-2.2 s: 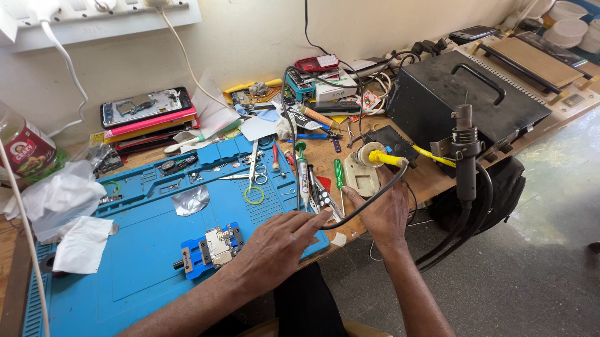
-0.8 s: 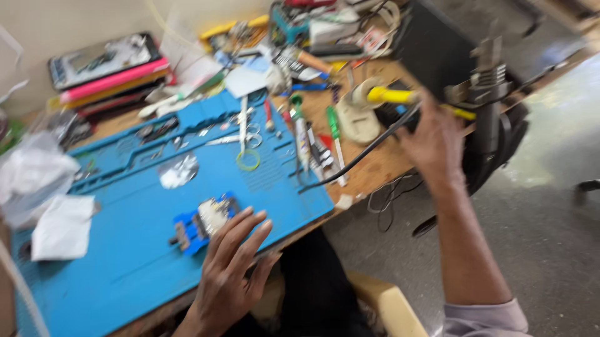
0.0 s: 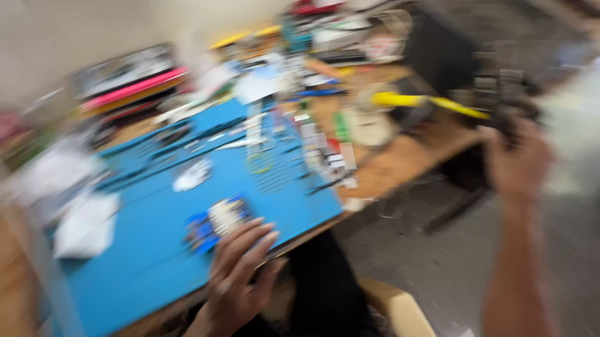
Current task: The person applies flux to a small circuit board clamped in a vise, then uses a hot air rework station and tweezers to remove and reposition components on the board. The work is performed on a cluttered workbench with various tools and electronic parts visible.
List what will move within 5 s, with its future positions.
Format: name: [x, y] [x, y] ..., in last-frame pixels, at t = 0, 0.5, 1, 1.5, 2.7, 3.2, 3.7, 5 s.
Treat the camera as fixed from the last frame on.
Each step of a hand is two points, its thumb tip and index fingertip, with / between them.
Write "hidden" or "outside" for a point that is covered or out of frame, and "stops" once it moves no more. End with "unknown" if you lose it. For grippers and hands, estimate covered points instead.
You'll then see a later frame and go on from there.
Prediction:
flux syringe with green plunger: [309, 140] [309, 140] [309, 140] [309, 140] [267, 188] [258, 211] [249, 216] [238, 217]
blue circuit board vise: [216, 224] [216, 224] [211, 226] [207, 245] hidden [206, 233] stops
left hand: [278, 258]/[272, 235] [183, 281]/[133, 231] [204, 263]/[173, 216] [180, 243]/[162, 214] [245, 226]/[227, 206] [196, 273]/[160, 224] [196, 269]/[166, 225] [197, 271]/[169, 225]
right hand: [479, 134]/[496, 125] [337, 215]/[348, 184] [245, 241]/[225, 180] [262, 240]/[251, 204] [254, 207]/[295, 149] [241, 221]/[264, 186] [236, 230]/[248, 197] [227, 232]/[234, 200]

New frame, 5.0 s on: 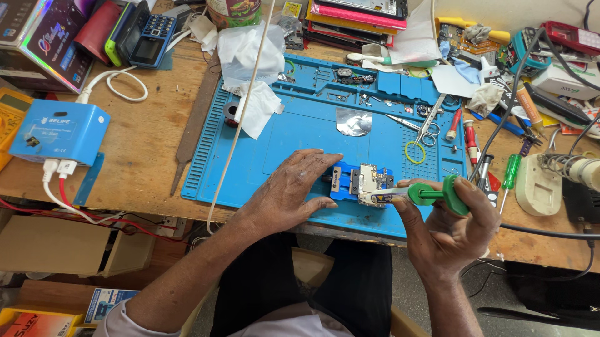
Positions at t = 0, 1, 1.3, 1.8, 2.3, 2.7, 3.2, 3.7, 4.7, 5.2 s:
flux syringe with green plunger: [412, 194] [416, 188] [418, 187] [421, 187] [424, 189] [427, 189] [432, 191] [434, 195] [431, 202] [424, 201]
right hand: [401, 202]/[461, 186] [404, 195]/[461, 181] [406, 194]/[463, 183] [409, 192]/[468, 183] [412, 192]/[472, 185] [415, 191]/[477, 184] [421, 193]/[483, 187] [421, 199]/[485, 194] [420, 206]/[482, 201] [414, 206]/[476, 200]

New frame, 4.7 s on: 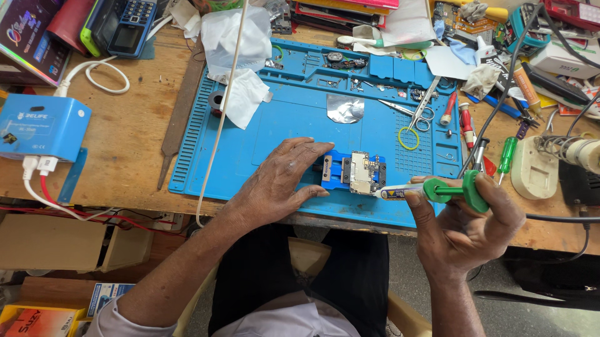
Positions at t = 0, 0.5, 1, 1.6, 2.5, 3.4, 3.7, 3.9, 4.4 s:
flux syringe with green plunger: [427, 190] [420, 189] [412, 186] [443, 162] stops
left hand: [326, 198]/[329, 146] [327, 198]/[330, 145] [327, 198]/[330, 144] [326, 197]/[329, 146] [316, 172]/[315, 163] [318, 176]/[317, 169] [316, 177]/[312, 175] [312, 168]/[309, 171] [316, 176]/[311, 167]
right hand: [415, 195]/[480, 189] [409, 194]/[473, 187] [402, 190]/[467, 181] [443, 149]/[501, 105] [383, 209]/[394, 154] [377, 207]/[388, 148] [379, 207]/[388, 148] [376, 206]/[386, 148] [378, 217]/[390, 146]

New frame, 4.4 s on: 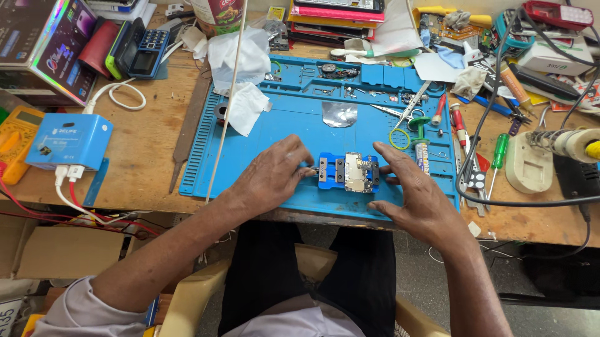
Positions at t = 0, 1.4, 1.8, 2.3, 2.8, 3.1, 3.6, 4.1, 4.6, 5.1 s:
small circuit board: [356, 173] [358, 176] [359, 175] [356, 176] [356, 175] [355, 169] [347, 154] [353, 173] [354, 171] [358, 170]
left hand: [312, 174]/[307, 166] [355, 194]/[360, 150] [357, 197]/[361, 150] [354, 201]/[357, 152] [355, 199]/[358, 152] [354, 195]/[349, 146] [349, 184]/[341, 133] [347, 196]/[351, 153] [351, 196]/[353, 152] [356, 196]/[358, 150]
right hand: [371, 210]/[377, 143] [373, 197]/[372, 184] [377, 198]/[374, 186] [375, 196]/[373, 185] [375, 196]/[374, 185] [380, 184]/[379, 178] [400, 142]/[402, 136] [406, 166]/[406, 144] [399, 179]/[401, 156] [393, 194]/[388, 178]

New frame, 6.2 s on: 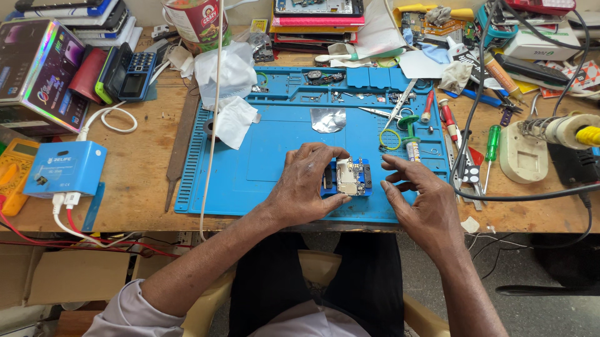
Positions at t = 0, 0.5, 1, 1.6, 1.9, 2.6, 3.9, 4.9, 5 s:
left hand: [346, 204]/[346, 158] [345, 203]/[344, 159] [346, 204]/[343, 159] [344, 203]/[344, 158] [345, 203]/[344, 158] [345, 204]/[341, 148] [311, 186]/[330, 178] [319, 190]/[331, 187] [321, 187]/[328, 187]
right hand: [385, 188]/[385, 157] [378, 191]/[379, 149] [372, 195]/[373, 153] [371, 196]/[373, 155] [365, 205]/[367, 151] [366, 196]/[346, 168] [371, 199]/[351, 173] stops

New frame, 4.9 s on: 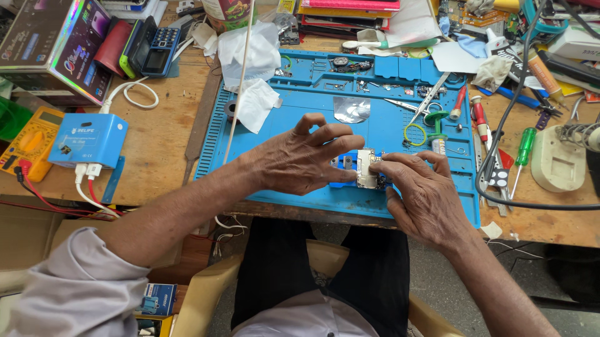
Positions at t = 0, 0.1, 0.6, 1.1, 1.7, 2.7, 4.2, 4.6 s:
left hand: [340, 180]/[354, 178] [343, 178]/[351, 178] [352, 173]/[349, 167] [356, 176]/[352, 167] [355, 176]/[356, 166] [322, 176]/[320, 162] [313, 176]/[317, 154] [318, 178]/[320, 165]

